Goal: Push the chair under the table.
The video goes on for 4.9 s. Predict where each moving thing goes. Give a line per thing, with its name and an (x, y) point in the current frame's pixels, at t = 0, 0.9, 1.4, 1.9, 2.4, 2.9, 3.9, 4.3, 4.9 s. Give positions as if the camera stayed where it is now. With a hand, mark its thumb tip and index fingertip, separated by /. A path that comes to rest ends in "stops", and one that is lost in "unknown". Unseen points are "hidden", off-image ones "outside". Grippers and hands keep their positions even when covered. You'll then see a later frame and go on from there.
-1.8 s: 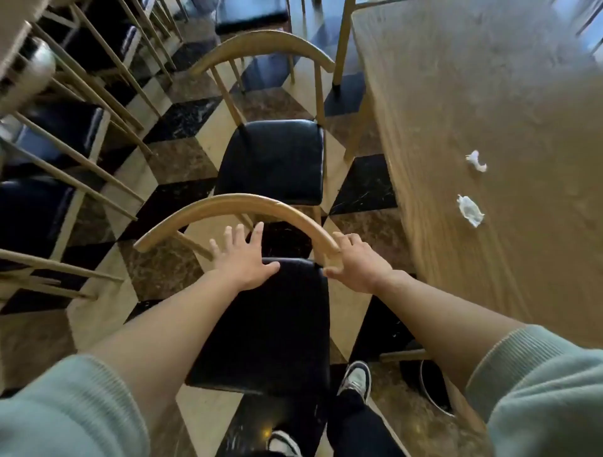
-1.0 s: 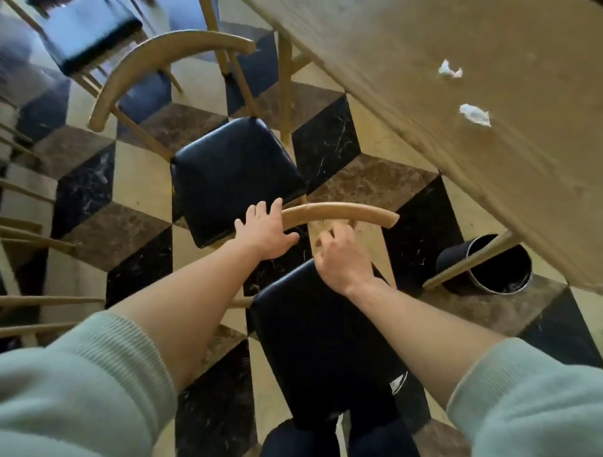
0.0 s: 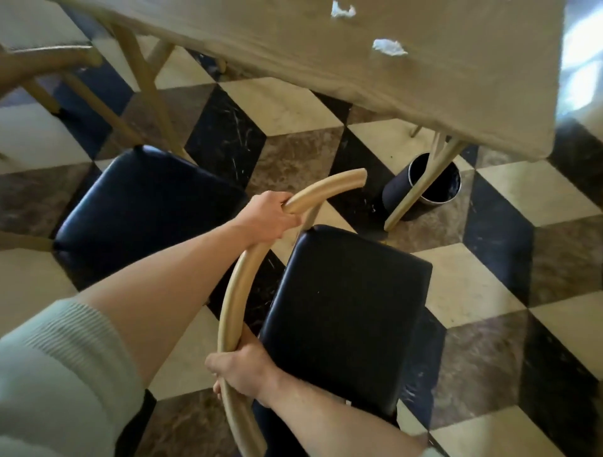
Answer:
wooden chair with black seat: (334, 311) (333, 213) (343, 176) (360, 181) (356, 164) stops
wooden chair with black seat: (137, 207) (137, 207) (137, 207) (137, 207) (137, 207) (137, 207) (141, 212) (153, 187) (205, 134)
left hand: (303, 217)/(301, 208) (266, 210)/(249, 216) (313, 147)/(306, 167) (338, 150)/(330, 171) (267, 141)/(256, 173) outside (8, 64)/(11, 67) outside (60, 60)/(59, 77)
right hand: (205, 363)/(217, 337) (367, 313)/(358, 299) (440, 205)/(435, 202) (455, 213)/(444, 211) (338, 158)/(338, 153) (88, 123)/(83, 125) outside outside (139, 135)/(138, 131)

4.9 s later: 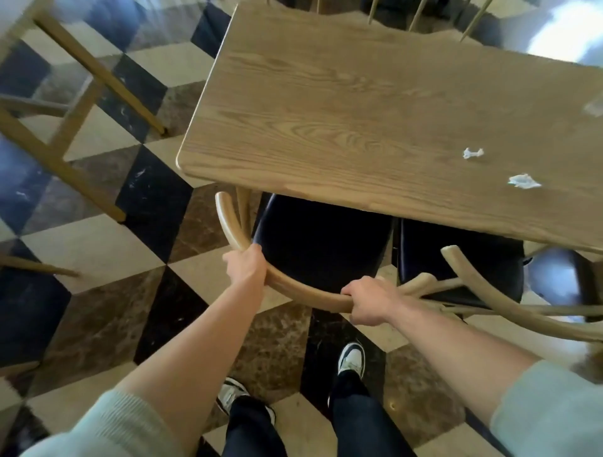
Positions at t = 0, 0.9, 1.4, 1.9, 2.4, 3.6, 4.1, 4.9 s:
wooden chair with black seat: (318, 250) (316, 239) (337, 189) stops
wooden chair with black seat: (19, 267) (19, 267) (19, 267) (19, 267) (19, 267) outside outside outside
left hand: (253, 246)/(240, 254) (230, 244)/(238, 270) outside outside outside outside outside outside
right hand: (354, 317)/(344, 309) (335, 284)/(319, 253) (19, 272)/(23, 265) outside outside outside outside outside

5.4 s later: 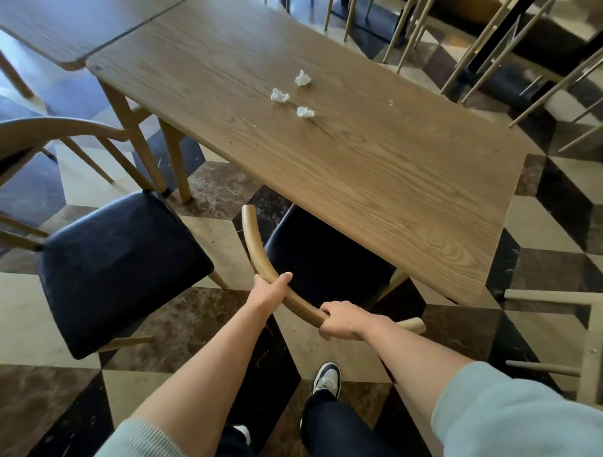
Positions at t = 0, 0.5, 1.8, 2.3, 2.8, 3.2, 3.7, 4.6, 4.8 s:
wooden chair with black seat: (322, 266) (313, 252) stops
wooden chair with black seat: (115, 264) (115, 264) (144, 257) (129, 261) (181, 216) (202, 204) (216, 201) hidden hidden
left hand: (290, 268)/(266, 280) (83, 260)/(78, 292) (49, 136)/(55, 129) (31, 135)/(47, 130) (41, 130)/(42, 123) (78, 150)/(74, 150) (114, 151)/(111, 160) outside outside
right hand: (321, 338)/(318, 323) (155, 265)/(159, 259) outside outside outside/(7, 182) (75, 197)/(97, 194) (138, 200)/(142, 184) outside outside

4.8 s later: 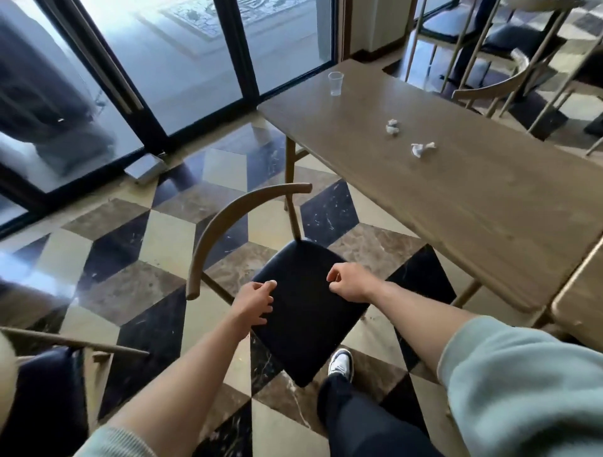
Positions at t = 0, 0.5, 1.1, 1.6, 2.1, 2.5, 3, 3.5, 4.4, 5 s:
wooden chair with black seat: (297, 302) (302, 292) (291, 294) (300, 248) (343, 230) (364, 243) (378, 250) (375, 240) (277, 182) hidden
left hand: (273, 280)/(273, 289) (238, 210)/(227, 203) (244, 207)/(252, 201) (241, 196)/(243, 189) (294, 205)/(290, 205) (323, 224)/(317, 220) (350, 242)/(339, 239) (353, 240)/(346, 249) (209, 122)/(208, 134) (197, 53)/(194, 60)
right hand: (331, 285)/(329, 283) (247, 236)/(254, 237) (204, 214)/(214, 221) (211, 216)/(216, 218) (288, 233)/(295, 236) (324, 255)/(329, 257) (358, 274)/(361, 274) (365, 279)/(366, 276) (243, 134)/(247, 134) (238, 74)/(242, 77)

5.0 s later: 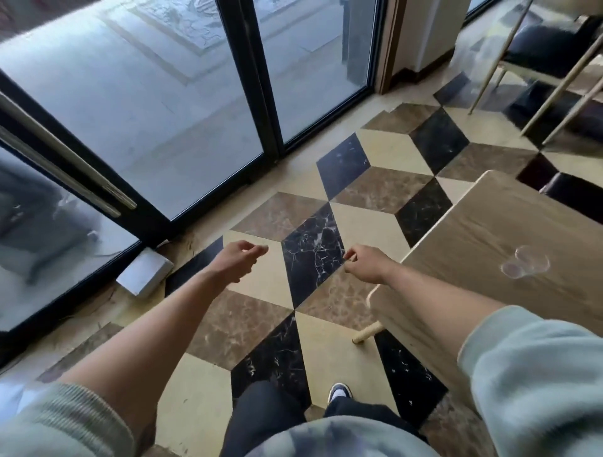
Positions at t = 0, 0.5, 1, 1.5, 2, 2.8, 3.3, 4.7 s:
wooden chair with black seat: outside outside outside outside outside outside outside (577, 250)
left hand: (268, 246)/(263, 258) (341, 118)/(336, 126) (469, 74)/(462, 76) (602, 58)/(597, 51) outside outside outside outside
right hand: (345, 265)/(346, 261) (380, 156)/(382, 158) (479, 117)/(480, 121) (600, 100)/(593, 111) outside outside outside outside

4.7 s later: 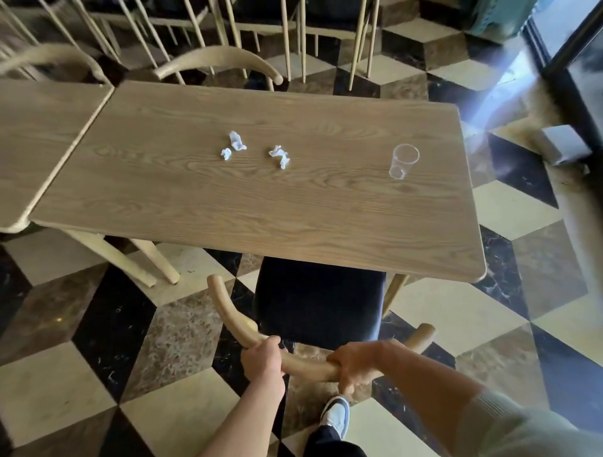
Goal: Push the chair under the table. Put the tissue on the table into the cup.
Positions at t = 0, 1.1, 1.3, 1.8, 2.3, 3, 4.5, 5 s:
clear plastic cup: (403, 162) (403, 162) (403, 162) (402, 159) (332, 154) (204, 166) (165, 171) (164, 159)
twisted white tissue: (280, 156) (280, 156) (280, 156) (280, 156) (280, 156) (266, 156) (156, 167) (152, 154)
small crumpled white tissue: (226, 154) (226, 154) (226, 154) (226, 154) (226, 154) (226, 154) (168, 170) (164, 157)
large crumpled white tissue: (236, 141) (236, 141) (236, 141) (236, 141) (236, 141) (236, 141) (236, 141) (205, 140)
left hand: (282, 336)/(270, 343) (292, 316)/(283, 335) (254, 302)/(250, 330) (274, 185)/(268, 195) (267, 156)/(267, 145) (202, 161)/(195, 148) (155, 166)/(149, 153) (150, 157)/(147, 140)
right hand: (346, 391)/(336, 380) (360, 369)/(348, 351) (347, 330)/(344, 314) (381, 166)/(387, 157) (321, 149)/(321, 147) (263, 159)/(264, 156) (175, 144)/(159, 137) (196, 142)/(193, 138)

